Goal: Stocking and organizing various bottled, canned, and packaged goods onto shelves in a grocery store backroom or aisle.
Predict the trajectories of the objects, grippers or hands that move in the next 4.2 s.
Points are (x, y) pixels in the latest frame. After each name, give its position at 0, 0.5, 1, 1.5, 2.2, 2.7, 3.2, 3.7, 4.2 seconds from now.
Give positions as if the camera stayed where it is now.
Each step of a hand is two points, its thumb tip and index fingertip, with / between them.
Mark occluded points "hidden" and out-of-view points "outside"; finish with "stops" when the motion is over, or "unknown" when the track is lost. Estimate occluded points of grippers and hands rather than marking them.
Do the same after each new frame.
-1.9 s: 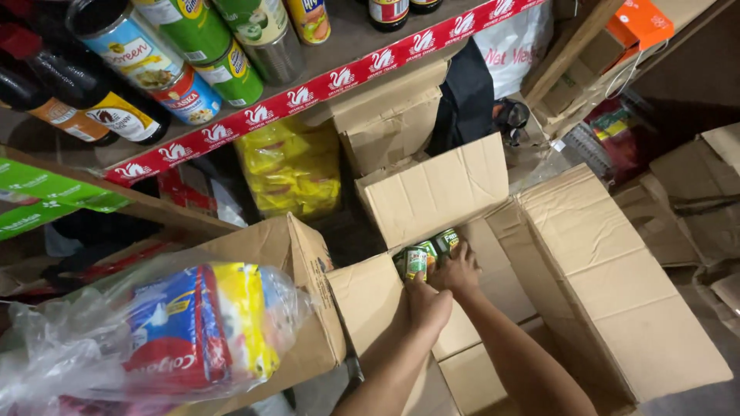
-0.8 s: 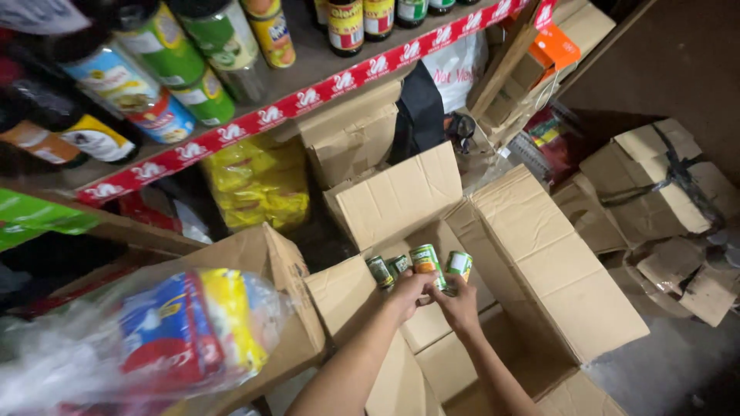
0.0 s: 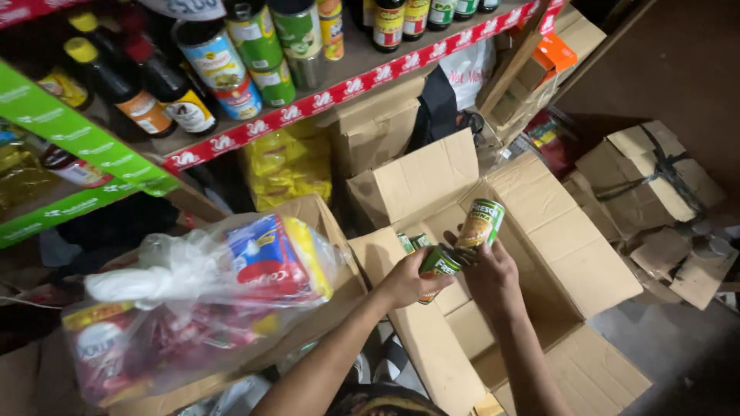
green Fresca can: (438, 268) (431, 265) (432, 240) (418, 211) (412, 137) (370, 67) (370, 52) (366, 42) (366, 42)
green Fresca can: (481, 224) (460, 230) (467, 214) (451, 173) (424, 104) (373, 24) outside (367, 0) (367, 0)
left hand: (452, 278)/(446, 259) (449, 286)/(452, 252) (457, 265)/(444, 224) (440, 234)/(428, 188) (419, 151)/(414, 126) (393, 100)/(366, 75) (383, 100)/(366, 62) (394, 98)/(374, 55) (392, 104)/(371, 73)
right hand: (487, 245)/(474, 223) (442, 261)/(459, 220) (438, 251)/(460, 214) (441, 213)/(445, 189) (410, 154)/(421, 132) (368, 73)/(380, 52) (366, 44)/(376, 19) (392, 73)/(398, 68) (454, 191)/(454, 188)

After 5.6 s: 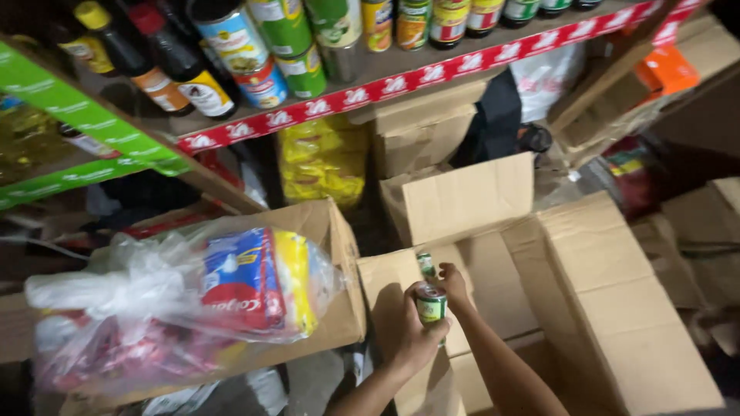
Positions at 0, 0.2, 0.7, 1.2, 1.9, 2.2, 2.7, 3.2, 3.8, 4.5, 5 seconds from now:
small green can: (430, 304) (418, 306) (442, 308) (448, 310) (451, 272) (428, 188) (406, 56) (398, 59) (379, 33) stops
small green can: (427, 265) (424, 262) (470, 275) (467, 283) (475, 257) (446, 169) (421, 1) (409, 4) outside stops
clear plastic bag of sachets: (185, 306) (185, 306) (185, 306) (185, 306) (185, 306) (185, 306) (185, 306) (185, 306) (185, 306) (185, 306) (200, 281)
left hand: (448, 321)/(428, 285) (435, 323)/(415, 282) (453, 326)/(440, 292) (463, 335)/(446, 284) (456, 288)/(453, 239) (435, 204)/(396, 155) (449, 304)/(439, 277) unknown
right hand: (428, 276)/(441, 263) (423, 272)/(429, 273) (477, 289)/(464, 276) (458, 317)/(469, 275) (446, 290)/(471, 253) (420, 208)/(443, 168) (400, 50)/(424, 14) (389, 45)/(418, 14) (415, 100)/(431, 83) (345, 265)/(348, 253) (138, 292)/(119, 242)

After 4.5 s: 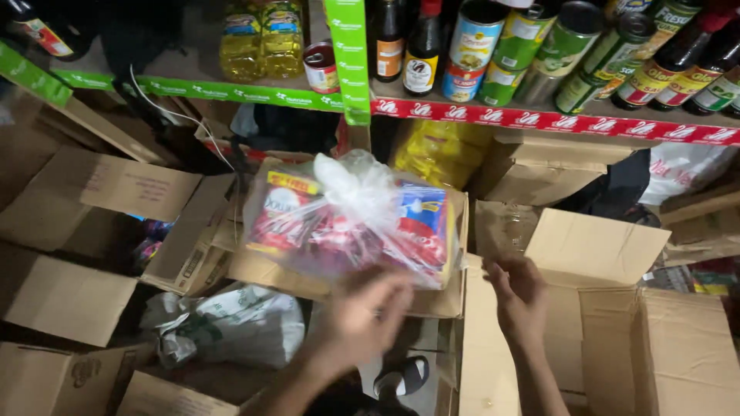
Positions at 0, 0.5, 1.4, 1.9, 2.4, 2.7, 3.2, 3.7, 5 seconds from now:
clear plastic bag of sachets: (350, 225) (359, 225) (351, 221) (344, 213) (358, 216) (363, 219) (353, 231) (348, 224) (375, 220)
left hand: (406, 294)/(409, 280) (345, 149)/(350, 149) (320, 205)/(323, 186) (316, 187)/(315, 145) (328, 158)/(327, 152) (329, 179)/(334, 153) (319, 195)/(332, 170) (333, 204)/(342, 171) (370, 200)/(387, 168)
right hand: (493, 267)/(496, 258) (367, 214)/(377, 173) (408, 188)/(413, 182) (560, 215)/(570, 211) unknown

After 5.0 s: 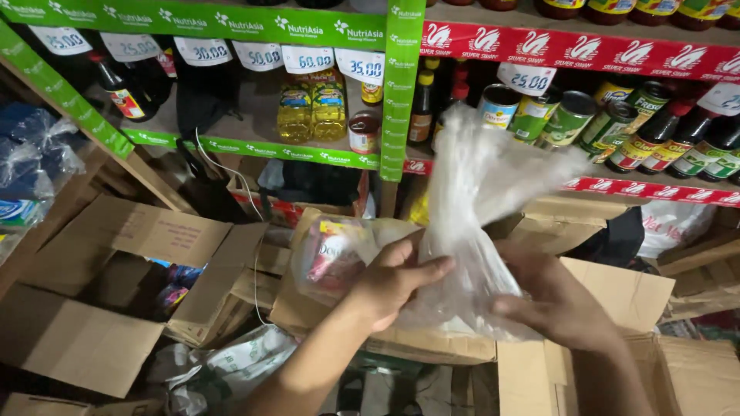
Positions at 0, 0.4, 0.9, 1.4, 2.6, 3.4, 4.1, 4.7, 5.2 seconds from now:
clear plastic bag of sachets: (428, 277) (411, 258) (405, 263) (425, 264) (430, 266) (404, 263) (399, 257) stops
left hand: (444, 260)/(449, 231) (343, 208)/(333, 200) (409, 220)/(392, 185) (425, 241)/(442, 214) (300, 265)/(331, 254) (273, 270)/(244, 225) (306, 217)/(328, 212) (256, 210)/(234, 190) (328, 238)/(306, 198)
right hand: (489, 304)/(473, 266) (544, 244)/(537, 235) (453, 289)/(444, 260) (448, 270)/(460, 240) (640, 209)/(612, 185) (537, 265)/(590, 230) (451, 268)/(485, 218) (537, 256)/(548, 228) (470, 232)/(466, 231)

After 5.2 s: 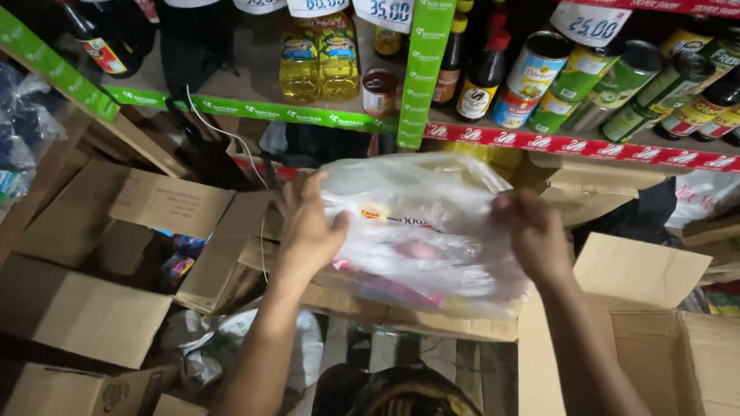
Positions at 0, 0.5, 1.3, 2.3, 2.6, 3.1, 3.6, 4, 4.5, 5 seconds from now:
clear plastic bag of sachets: (419, 240) (422, 245) (419, 249) (420, 245) (424, 250) (423, 243) (422, 251) (421, 252) (416, 253) (406, 251)
left hand: (345, 217)/(319, 172) (318, 247)/(311, 199) (290, 170)/(307, 168) (308, 188)/(323, 184) (312, 188)/(310, 181) (335, 166)/(335, 177) (321, 188)/(314, 160) (322, 265)/(354, 226) (321, 294)/(320, 289) (311, 248)/(291, 239)
right hand: (502, 211)/(496, 209) (565, 201)/(567, 180) (471, 342)/(464, 323) (522, 199)/(517, 211) (532, 216)/(545, 196) (526, 201)/(525, 199) (537, 216)/(545, 198) (519, 305)/(504, 262) (507, 322)/(511, 319) (507, 277)/(524, 269)

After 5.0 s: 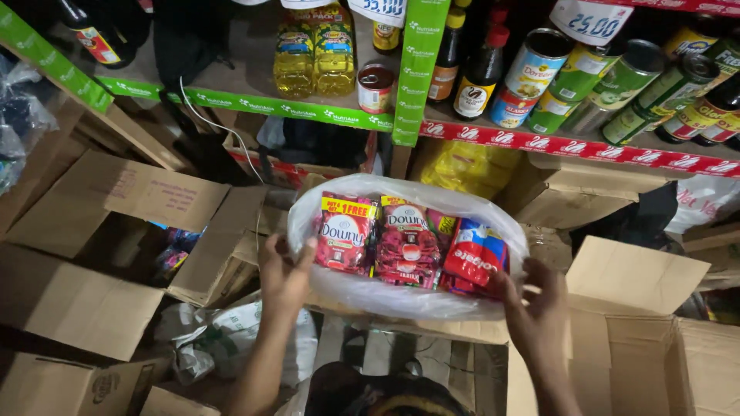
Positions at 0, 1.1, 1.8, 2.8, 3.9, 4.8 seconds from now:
clear plastic bag of sachets: (405, 248) (422, 238) (414, 243) stops
bunch of pink Downy sachets: (343, 236) (343, 236) (354, 223) (328, 232) (144, 259) (166, 261)
bunch of dark red Downy sachets: (407, 243) (407, 243) (408, 231) (376, 232) hidden (175, 278)
left hand: (308, 243)/(289, 234) (385, 188)/(376, 167) (364, 238)/(319, 197) (352, 244)/(326, 217) (171, 279)/(179, 270) (182, 263)/(190, 261)
right hand: (507, 276)/(525, 268) (508, 201)/(514, 200) (419, 269)/(436, 220) (398, 261)/(405, 217) unknown

